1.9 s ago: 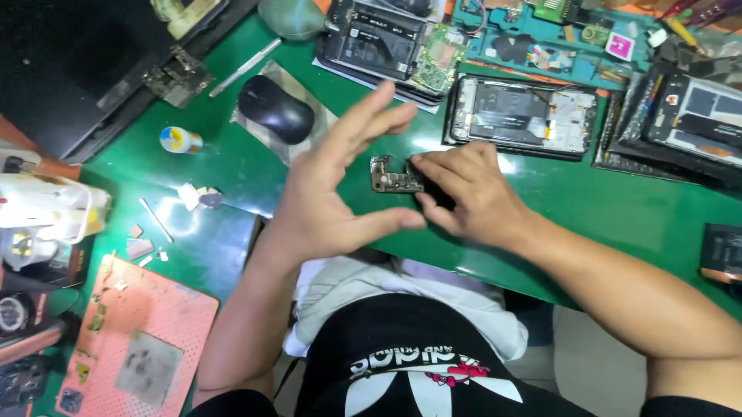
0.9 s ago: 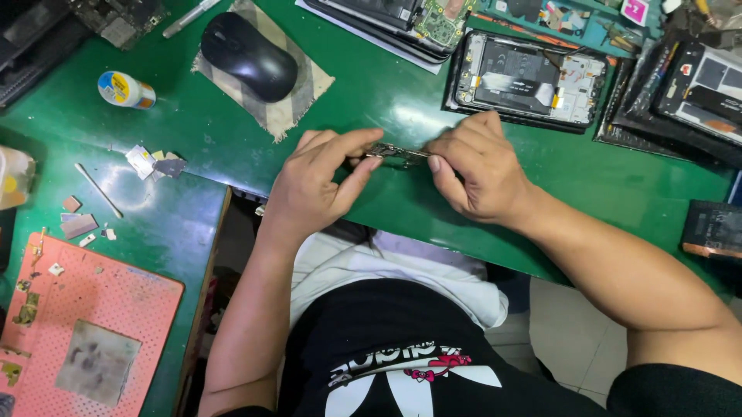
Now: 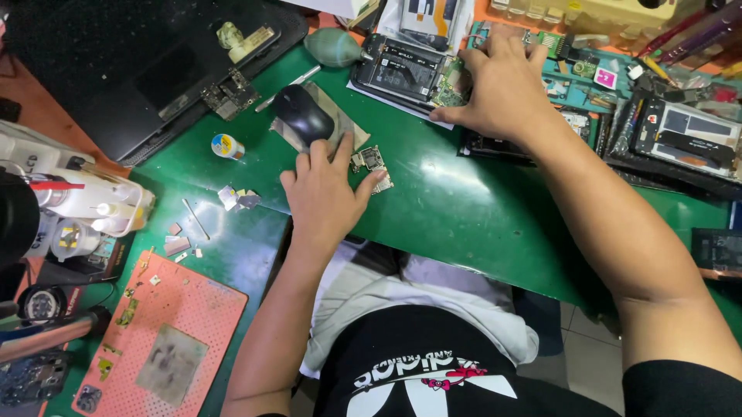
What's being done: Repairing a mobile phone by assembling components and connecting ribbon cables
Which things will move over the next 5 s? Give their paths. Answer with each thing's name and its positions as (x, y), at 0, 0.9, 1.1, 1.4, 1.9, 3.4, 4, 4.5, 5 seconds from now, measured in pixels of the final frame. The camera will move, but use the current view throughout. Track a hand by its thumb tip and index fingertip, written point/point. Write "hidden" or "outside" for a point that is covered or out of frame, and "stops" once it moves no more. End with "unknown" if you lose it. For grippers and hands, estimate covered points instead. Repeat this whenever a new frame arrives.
dark L-shaped circuit board: (372, 167) (362, 162) (355, 163) stops
open phone frame with black battery: (412, 76) (449, 207) (459, 214) (468, 210) (460, 200) (433, 192) (414, 261) (411, 319) (402, 316)
green motherboard: (452, 85) (496, 206) (489, 212) (487, 201) (530, 165) (506, 189) (503, 210) (501, 228) (501, 228)
SIM card tray: hidden hidden hidden hidden (464, 188) hidden (443, 179) stops
left hand: (385, 173)/(350, 134) (377, 184)/(364, 139) (455, 230)/(441, 170) (466, 244)/(462, 179) (469, 238)/(434, 177) (430, 207)/(418, 181) (426, 292)/(395, 247) (413, 335)/(401, 289) (416, 338)/(390, 289)
right hand: (433, 119)/(466, 61) (483, 241)/(487, 172) (484, 245)/(477, 180) (498, 237)/(484, 169) (541, 186)/(532, 158) (486, 194)/(494, 169) (454, 235)/(439, 224) (432, 289)/(430, 283) (491, 318)/(483, 292)

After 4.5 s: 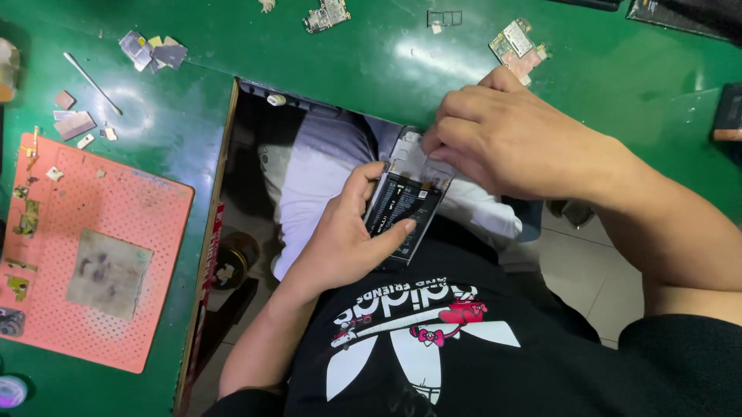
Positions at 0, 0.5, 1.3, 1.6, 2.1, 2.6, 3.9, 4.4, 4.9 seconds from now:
open phone frame with black battery: (407, 199) (397, 196) (411, 202) (404, 203) (396, 198) (365, 170) (345, 163) (360, 168) (354, 163)
left hand: (406, 220)/(391, 168) (411, 224)/(376, 170) (412, 227)/(391, 184) (409, 229)/(385, 182) (403, 221)/(380, 178) (394, 211)/(342, 157) (376, 203)/(308, 153) (384, 215)/(328, 150) (388, 218)/(333, 150)
right hand: (432, 161)/(430, 154) (499, 195)/(490, 167) (418, 180)/(413, 160) (395, 180)/(415, 166) (412, 181)/(423, 184) (421, 209)/(426, 191) (424, 212)/(430, 203) (437, 213)/(444, 203) (451, 202)/(450, 184)

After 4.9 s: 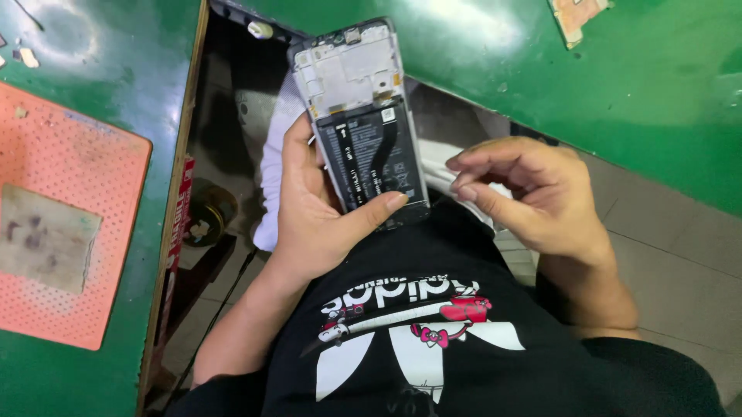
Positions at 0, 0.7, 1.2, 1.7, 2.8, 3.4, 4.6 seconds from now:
open phone frame with black battery: (362, 127) (396, 153) (420, 188) (415, 198) (410, 197) (416, 200) (405, 201)
green motherboard: (576, 17) (568, 13) (519, 115) (460, 139) (415, 156) (426, 161) (412, 159)
left hand: (399, 199)/(335, 108) (419, 215)/(363, 122) (419, 216)/(397, 163) (374, 177)/(388, 143) (366, 162)/(380, 147) (390, 177)/(400, 151) (413, 166)/(423, 139)
right hand: (472, 183)/(473, 162) (561, 32)/outside (563, 138)/(547, 98) (485, 147)/(496, 121) (441, 152)/(454, 133) (451, 144)/(469, 135) (433, 159)/(464, 99)

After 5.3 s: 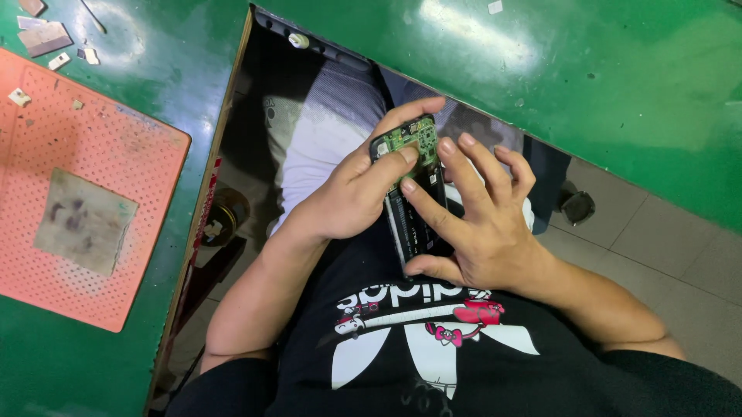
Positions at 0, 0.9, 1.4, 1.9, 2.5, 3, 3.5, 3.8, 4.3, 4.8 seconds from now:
open phone frame with black battery: (415, 195) (416, 203) (412, 204) (410, 205) (415, 207) (414, 207) (412, 207) (407, 209) (412, 210) (413, 214)
green motherboard: (408, 146) (407, 164) (407, 166) (403, 165) (409, 168) (409, 170) (407, 168) (406, 174) (413, 180) (411, 200)
left hand: (413, 146)/(441, 103) (415, 163)/(443, 116) (418, 168)/(445, 120) (406, 167)/(438, 116) (416, 173)/(447, 118) (417, 175)/(447, 120) (416, 172)/(442, 121) (411, 180)/(436, 125) (420, 189)/(442, 125) (415, 214)/(434, 138)
right hand: (407, 272)/(406, 185) (440, 274)/(438, 185) (425, 263)/(434, 183) (438, 270)/(437, 196) (436, 275)/(432, 196) (438, 277)/(435, 195) (419, 262)/(430, 191) (434, 265)/(427, 198) (435, 272)/(433, 201) (427, 281)/(434, 202)

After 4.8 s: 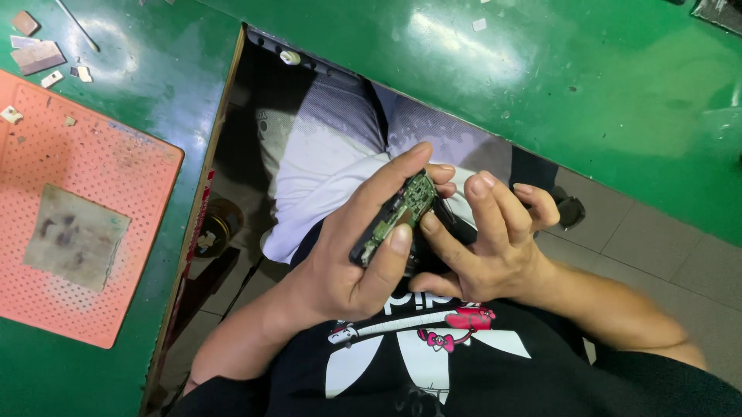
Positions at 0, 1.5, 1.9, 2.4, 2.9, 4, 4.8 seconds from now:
open phone frame with black battery: (401, 227) (376, 214) (382, 214) (389, 213) (395, 196) (438, 141) (437, 138)
green motherboard: (399, 213) (356, 181) (372, 182) (369, 178) (375, 162) (417, 111) (417, 110)
SIM card tray: hidden outside outside outside outside (521, 22) (506, 50)
left hand: (403, 227)/(420, 153) (357, 186)/(370, 127) (375, 189)/(395, 132) (375, 185)/(394, 130) (376, 166)/(394, 118) (419, 115)/(431, 80) (418, 112)/(431, 79)
right hand: (418, 290)/(423, 213) (471, 132)/(483, 81) (411, 264)/(403, 188) (524, 6)/outside (530, 3)/outside (535, 33)/(538, 6) (512, 70)/(524, 34)

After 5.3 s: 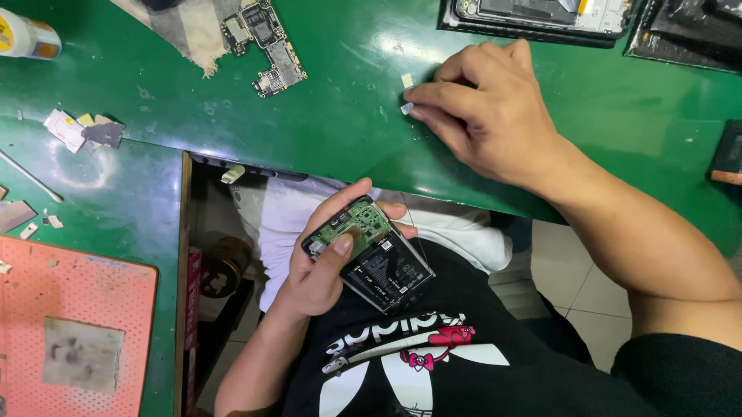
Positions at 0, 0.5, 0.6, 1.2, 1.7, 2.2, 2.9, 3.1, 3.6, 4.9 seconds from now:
open phone frame with black battery: (369, 254) (361, 263) (362, 264) (362, 263) (355, 267) (360, 268) (350, 281) (337, 288) (335, 292) (335, 294)
green motherboard: (348, 229) (339, 238) (340, 239) (341, 239) (336, 241) (341, 242) (329, 255) (316, 261) stops
white nano SIM card: (407, 108) (466, 84) (455, 95) (432, 125) (429, 127) (424, 127) stops
left hand: (346, 238)/(366, 184) (338, 249)/(356, 192) (339, 251)/(357, 192) (339, 250)/(361, 191) (334, 252)/(353, 192) (340, 252)/(361, 194) (329, 264)/(351, 205) (316, 272)/(334, 209) (314, 271)/(334, 212) (316, 273)/(338, 214)
right hand: (414, 106)/(413, 92) (469, 88)/(467, 64) (464, 95)/(458, 89) (429, 120)/(433, 122) (431, 138)/(425, 133) (421, 151)/(421, 134) (401, 80)/(396, 70) (404, 90)/(408, 80) (416, 107)/(420, 99) (406, 138)/(400, 140)

